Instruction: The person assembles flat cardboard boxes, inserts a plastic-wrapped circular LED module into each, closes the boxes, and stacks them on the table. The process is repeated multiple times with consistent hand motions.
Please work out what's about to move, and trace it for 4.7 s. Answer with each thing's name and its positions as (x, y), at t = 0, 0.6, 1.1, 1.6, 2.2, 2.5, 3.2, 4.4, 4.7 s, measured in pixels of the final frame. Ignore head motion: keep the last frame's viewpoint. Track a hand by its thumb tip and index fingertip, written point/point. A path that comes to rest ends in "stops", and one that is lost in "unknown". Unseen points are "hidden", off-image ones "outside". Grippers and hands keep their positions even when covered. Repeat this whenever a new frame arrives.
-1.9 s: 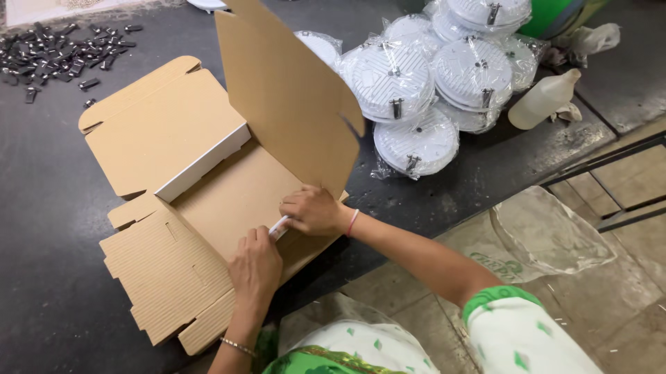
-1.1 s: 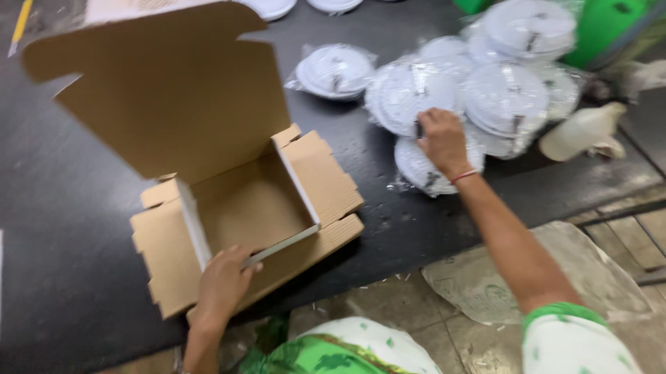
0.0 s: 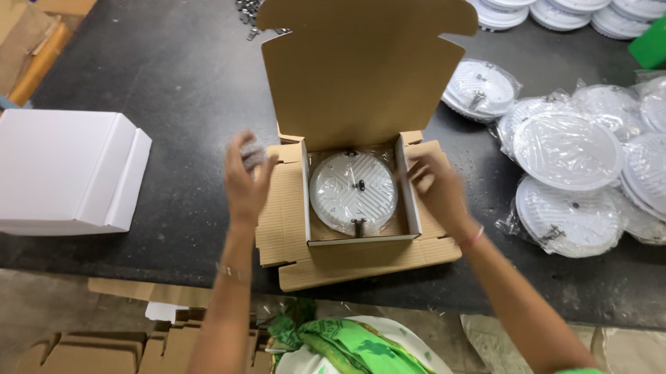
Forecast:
white and brown cardboard box: (357, 189) (392, 201) (399, 204) (401, 191) (414, 154) (421, 156) (428, 141) (421, 128) (426, 142)
left hand: (279, 156)/(252, 135) (334, 103)/(328, 77) (348, 216)/(356, 207) (367, 249)/(365, 208) (368, 124)/(348, 117) (366, 125)/(359, 113) (382, 80)/(374, 86) (374, 121)/(381, 104) (385, 166)/(379, 163)
right hand: (407, 176)/(407, 158) (447, 125)/(458, 118) (468, 205)/(454, 198) (464, 243)/(454, 197) (497, 121)/(493, 113) (526, 130)/(514, 111) (521, 121)/(520, 102) (508, 123)/(510, 108) (499, 161)/(495, 156)

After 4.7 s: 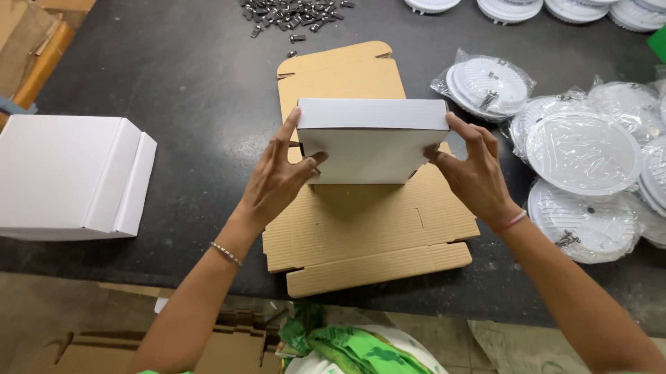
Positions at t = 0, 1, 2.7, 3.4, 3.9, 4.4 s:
white and brown cardboard box: (369, 141) (385, 172) (83, 157) stops
white and brown cardboard box: (366, 208) (366, 208) (366, 208) (369, 196) (380, 194) (360, 198)
left hand: (317, 168)/(309, 164) (314, 195)/(309, 196) (30, 226)/(19, 225) (287, 266)/(284, 250) (386, 249)/(357, 213) (315, 184)/(303, 177)
right hand: (436, 161)/(430, 155) (430, 192)/(427, 143) (457, 199)/(475, 182) (502, 219)/(491, 204) (427, 223)/(434, 193) (426, 174)/(418, 166)

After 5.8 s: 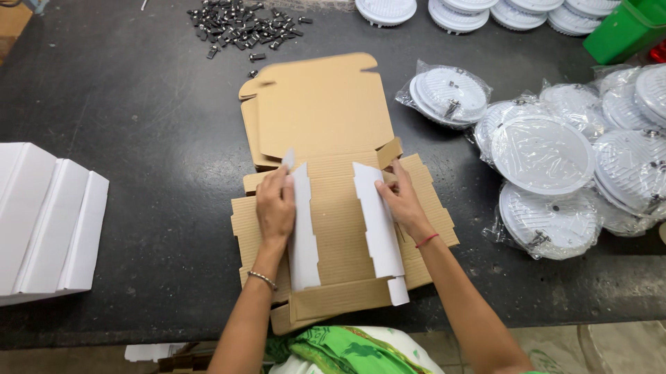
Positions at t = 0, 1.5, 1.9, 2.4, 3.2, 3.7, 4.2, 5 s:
white and brown cardboard box: (338, 223) (347, 230) (352, 230) (353, 225) (354, 221) (365, 221) (372, 193) (371, 197)
left hand: (287, 177)/(284, 166) (326, 330)/(315, 305) (313, 323)/(311, 301) (263, 160)/(283, 158) (294, 198)/(278, 180) (307, 210)/(269, 182) (320, 256)/(304, 255) (349, 241)/(352, 239)
right hand: (378, 183)/(391, 155) (393, 327)/(395, 304) (382, 306)/(364, 287) (390, 280)/(376, 275) (353, 288)/(320, 277) (369, 286)/(365, 276) (387, 260)/(376, 244) (376, 264)/(380, 253)

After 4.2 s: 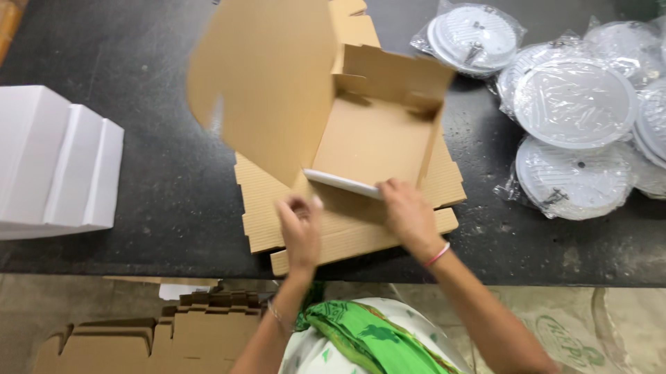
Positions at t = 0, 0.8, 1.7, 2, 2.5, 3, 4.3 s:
white and brown cardboard box: (373, 140) (370, 145) (320, 164) (318, 158) (320, 153) (317, 157) (358, 182)
plastic-wrapped round LED module: (573, 102) (573, 102) (573, 102) (573, 102) (573, 102) (573, 102) (588, 97)
left hand: (317, 201)/(303, 201) (347, 187)/(350, 186) (354, 237)/(331, 215) (339, 227)/(336, 221) (331, 206)/(321, 176) (344, 205)/(340, 205) (370, 232)/(382, 223)
right hand: (384, 208)/(374, 192) (371, 209)/(375, 198) (408, 191)/(392, 177) (403, 184)/(385, 180) (388, 167)/(361, 153) (361, 204)/(362, 188) (571, 102)/(574, 91)

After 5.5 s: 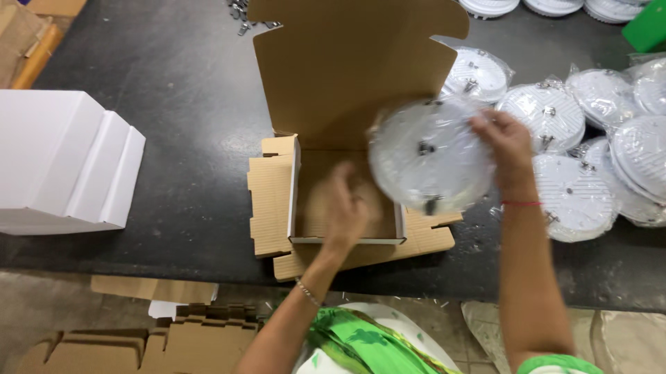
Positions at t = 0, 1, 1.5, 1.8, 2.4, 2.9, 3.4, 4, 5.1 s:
white and brown cardboard box: (346, 192) (346, 191) (344, 195) (346, 191) (340, 106) (339, 105) (337, 101) (343, 95) (354, 118)
plastic-wrapped round LED module: (432, 156) (341, 194) hidden hidden hidden hidden hidden hidden hidden
left hand: (360, 197)/(345, 164) (295, 120)/(274, 92) (290, 228)/(296, 210) (299, 257)/(301, 209) (290, 75)/(268, 55) (277, 43)/(276, 51) (281, 56)/(283, 53) (302, 83)/(284, 88) (321, 128)/(294, 107)
right hand: (471, 125)/(474, 112) (400, 131)/(411, 104) (408, 238)/(397, 203) (404, 253)/(393, 203) (407, 77)/(424, 49) (420, 59)/(419, 50) (415, 74)/(412, 58) (411, 102)/(414, 84) (353, 247)/(333, 240)

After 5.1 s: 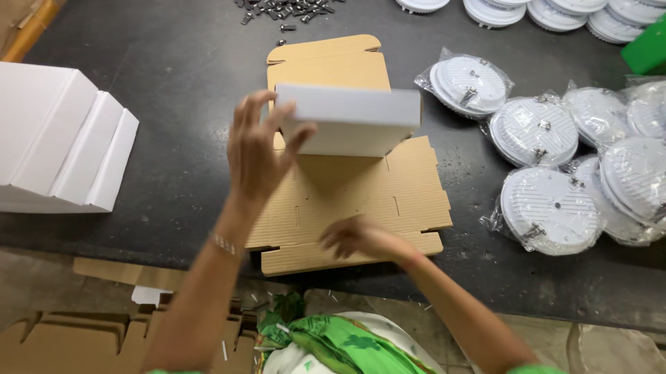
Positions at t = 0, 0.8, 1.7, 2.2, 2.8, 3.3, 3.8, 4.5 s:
white and brown cardboard box: (349, 122) (102, 128) outside (71, 112) stops
flat brown cardboard box blank: (349, 192) (349, 192) (349, 192) (339, 192) (348, 199) (356, 195) (339, 179) (330, 181)
left hand: (316, 128)/(290, 106) (45, 194)/(36, 207) outside (90, 230)/(85, 228) (233, 228)/(222, 223) (241, 222)/(229, 214) (291, 230)/(286, 204) (278, 156)/(267, 155)
right hand: (340, 247)/(321, 239) (311, 199)/(295, 185) (339, 207)/(331, 207) (314, 211)/(341, 177) (366, 246)/(387, 215) (455, 208)/(448, 191) (419, 217)/(419, 191) (396, 149)/(386, 151)

